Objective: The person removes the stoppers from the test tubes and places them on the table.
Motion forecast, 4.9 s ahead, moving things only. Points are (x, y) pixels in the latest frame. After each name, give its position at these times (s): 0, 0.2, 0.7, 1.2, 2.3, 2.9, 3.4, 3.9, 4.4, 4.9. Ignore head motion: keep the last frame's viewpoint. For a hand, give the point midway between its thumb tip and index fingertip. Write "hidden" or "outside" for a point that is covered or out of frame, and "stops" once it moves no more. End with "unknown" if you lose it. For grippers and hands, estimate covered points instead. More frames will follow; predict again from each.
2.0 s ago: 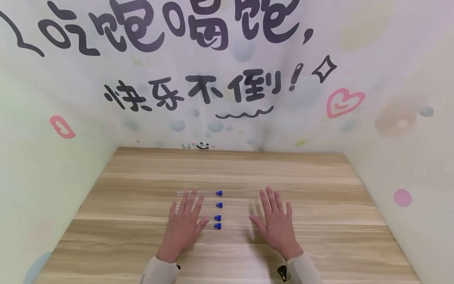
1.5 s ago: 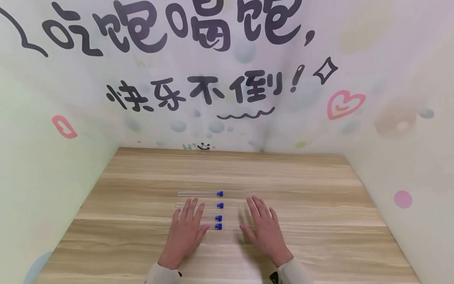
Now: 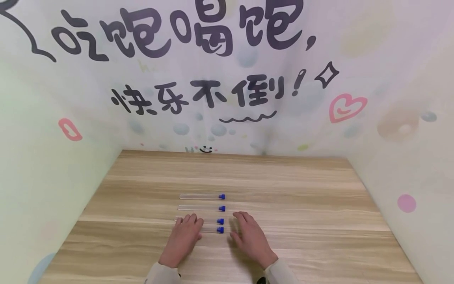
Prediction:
clear test tube: (199, 230) (199, 231) (202, 230) (206, 227) (214, 226) (216, 228) stops
blue stopper: (221, 230) (220, 231) (223, 230) (228, 227) (236, 227) (239, 229) (240, 229) (242, 230) (241, 228) (244, 226)
left hand: (201, 231) (201, 231) (202, 230) (204, 224) (213, 226) (215, 226) stops

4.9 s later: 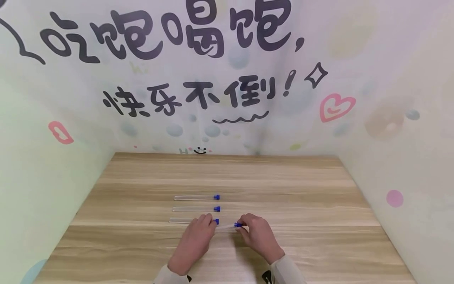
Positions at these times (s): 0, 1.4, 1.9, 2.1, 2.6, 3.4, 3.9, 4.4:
clear test tube: (214, 229) (199, 225) (194, 230) (193, 234) (192, 239) (193, 241) stops
blue stopper: (238, 225) (251, 222) (266, 226) (270, 229) (273, 237) stops
left hand: (211, 228) (200, 228) (193, 231) (192, 234) (192, 239) (195, 243) stops
right hand: (236, 227) (248, 223) (264, 227) (269, 230) (271, 239) stops

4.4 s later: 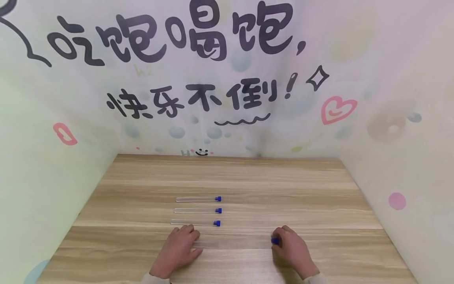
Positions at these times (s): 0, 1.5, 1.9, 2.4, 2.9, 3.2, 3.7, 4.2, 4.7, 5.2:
clear test tube: (193, 222) (193, 222) (193, 222) (193, 222) (193, 222) (193, 222) (193, 222) (193, 222) (197, 222) (202, 220)
left hand: (200, 245) (196, 223) (195, 221) (194, 218) (193, 219) (193, 219) (193, 219) (193, 221) (195, 221) (199, 219)
right hand: (273, 243) (261, 222) (257, 222) (253, 222) (248, 222) (245, 220) (237, 220) (233, 223) (230, 220) (228, 214)

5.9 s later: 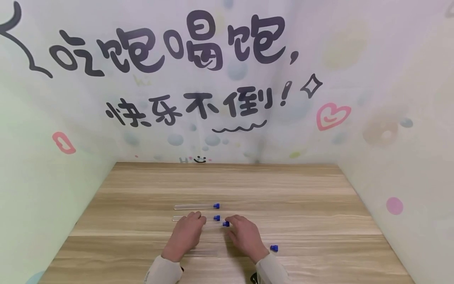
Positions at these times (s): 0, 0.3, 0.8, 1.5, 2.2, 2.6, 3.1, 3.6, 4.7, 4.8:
clear test tube: (204, 225) (206, 226) (209, 229) (213, 231) (211, 231) (211, 230) (211, 229) (204, 226) (198, 223) (197, 223)
blue stopper: (226, 224) (229, 225) (232, 229) (236, 232) (236, 231) (238, 230) (237, 228) (244, 226) (257, 221) (259, 221)
left hand: (201, 226) (203, 227) (205, 229) (209, 231) (209, 231) (210, 230) (209, 229) (203, 228) (196, 228) (195, 228)
right hand: (226, 226) (228, 226) (230, 230) (234, 233) (234, 234) (235, 231) (235, 230) (241, 227) (255, 223) (257, 222)

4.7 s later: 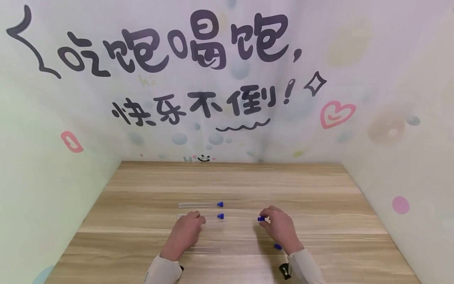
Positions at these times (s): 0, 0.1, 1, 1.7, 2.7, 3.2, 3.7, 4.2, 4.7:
clear test tube: (202, 221) (201, 221) (199, 227) (197, 229) stops
blue stopper: (261, 219) (262, 219) (272, 224) (272, 227) stops
left hand: (200, 225) (199, 225) (196, 229) (195, 229) (199, 224) (200, 221) (203, 215) (200, 213) (198, 214)
right hand: (259, 221) (260, 220) (271, 227) (270, 229) (270, 219) (266, 216) (256, 210) (246, 208) (243, 212)

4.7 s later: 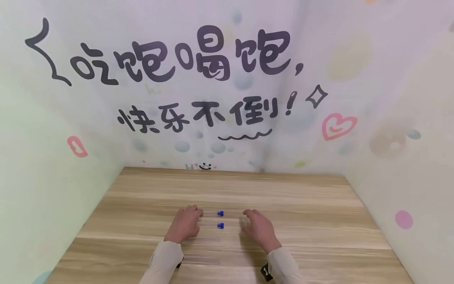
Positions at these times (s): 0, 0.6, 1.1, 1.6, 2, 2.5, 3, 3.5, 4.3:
clear test tube: (198, 226) (198, 226) (198, 226) (200, 225) (207, 223) (212, 223) (215, 223) (217, 231) (220, 235)
blue stopper: (221, 226) (221, 226) (221, 226) (222, 225) (230, 223) (235, 223) (238, 224) (242, 231) (245, 238)
left hand: (199, 222) (197, 224) (196, 224) (197, 224) (205, 223) (210, 225) (212, 224) (214, 227) (217, 234)
right hand: (244, 221) (238, 222) (237, 222) (237, 222) (234, 220) (233, 222) (235, 225) (239, 233) (243, 240)

